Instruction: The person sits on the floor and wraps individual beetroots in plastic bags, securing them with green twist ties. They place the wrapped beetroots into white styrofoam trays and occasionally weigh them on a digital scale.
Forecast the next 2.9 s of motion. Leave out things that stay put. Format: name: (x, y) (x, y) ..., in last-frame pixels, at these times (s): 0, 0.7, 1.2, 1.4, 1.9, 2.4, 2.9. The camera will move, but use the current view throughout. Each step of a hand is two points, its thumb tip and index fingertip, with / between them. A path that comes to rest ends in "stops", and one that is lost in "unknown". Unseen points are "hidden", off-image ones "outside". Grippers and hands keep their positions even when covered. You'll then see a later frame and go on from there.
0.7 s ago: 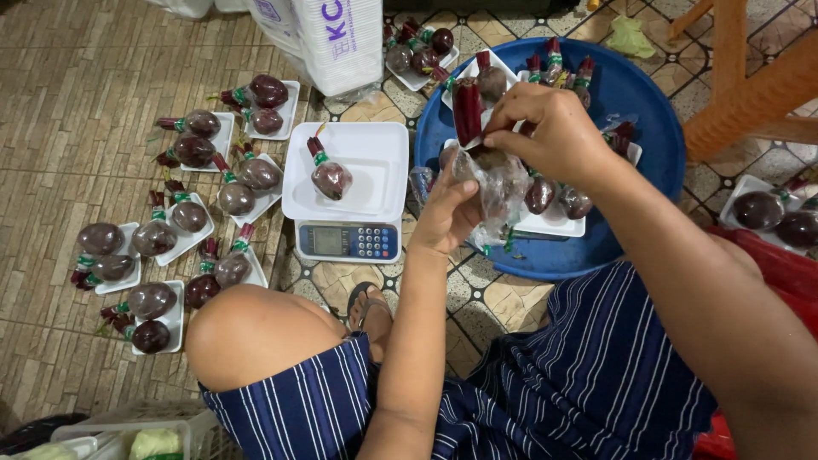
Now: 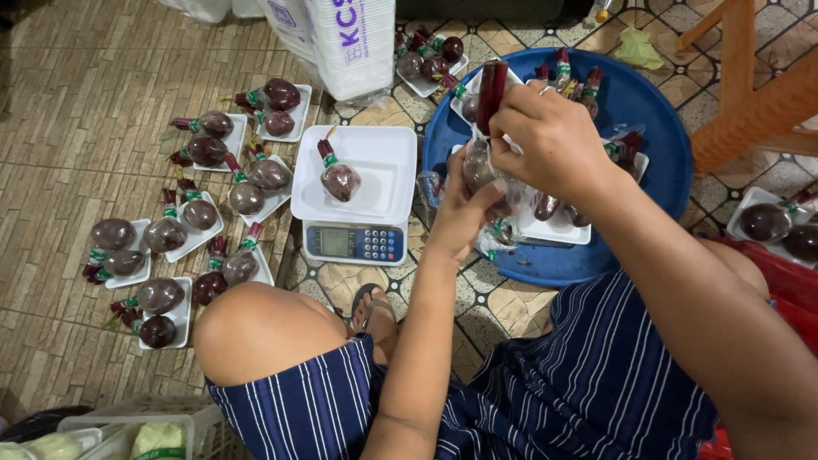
beetroot with long red stalks: (487, 143) (500, 144) (500, 145) (499, 157) (512, 167) (515, 140) (510, 137)
clear plastic bag: (501, 192) (519, 192) (520, 191) (507, 186) (515, 205) (496, 159) (479, 149)
left hand: (505, 183)/(484, 143) (501, 176)/(503, 156) (506, 179)/(496, 151) (481, 169)/(508, 163) (498, 201)/(510, 152) (501, 172)/(491, 148) (463, 164)/(465, 163)
right hand: (503, 127)/(501, 131) (514, 143)/(514, 138) (521, 135)/(516, 138) (528, 139)/(522, 144) (548, 96)/(545, 80) (498, 141)/(515, 136) (528, 118)/(521, 108)

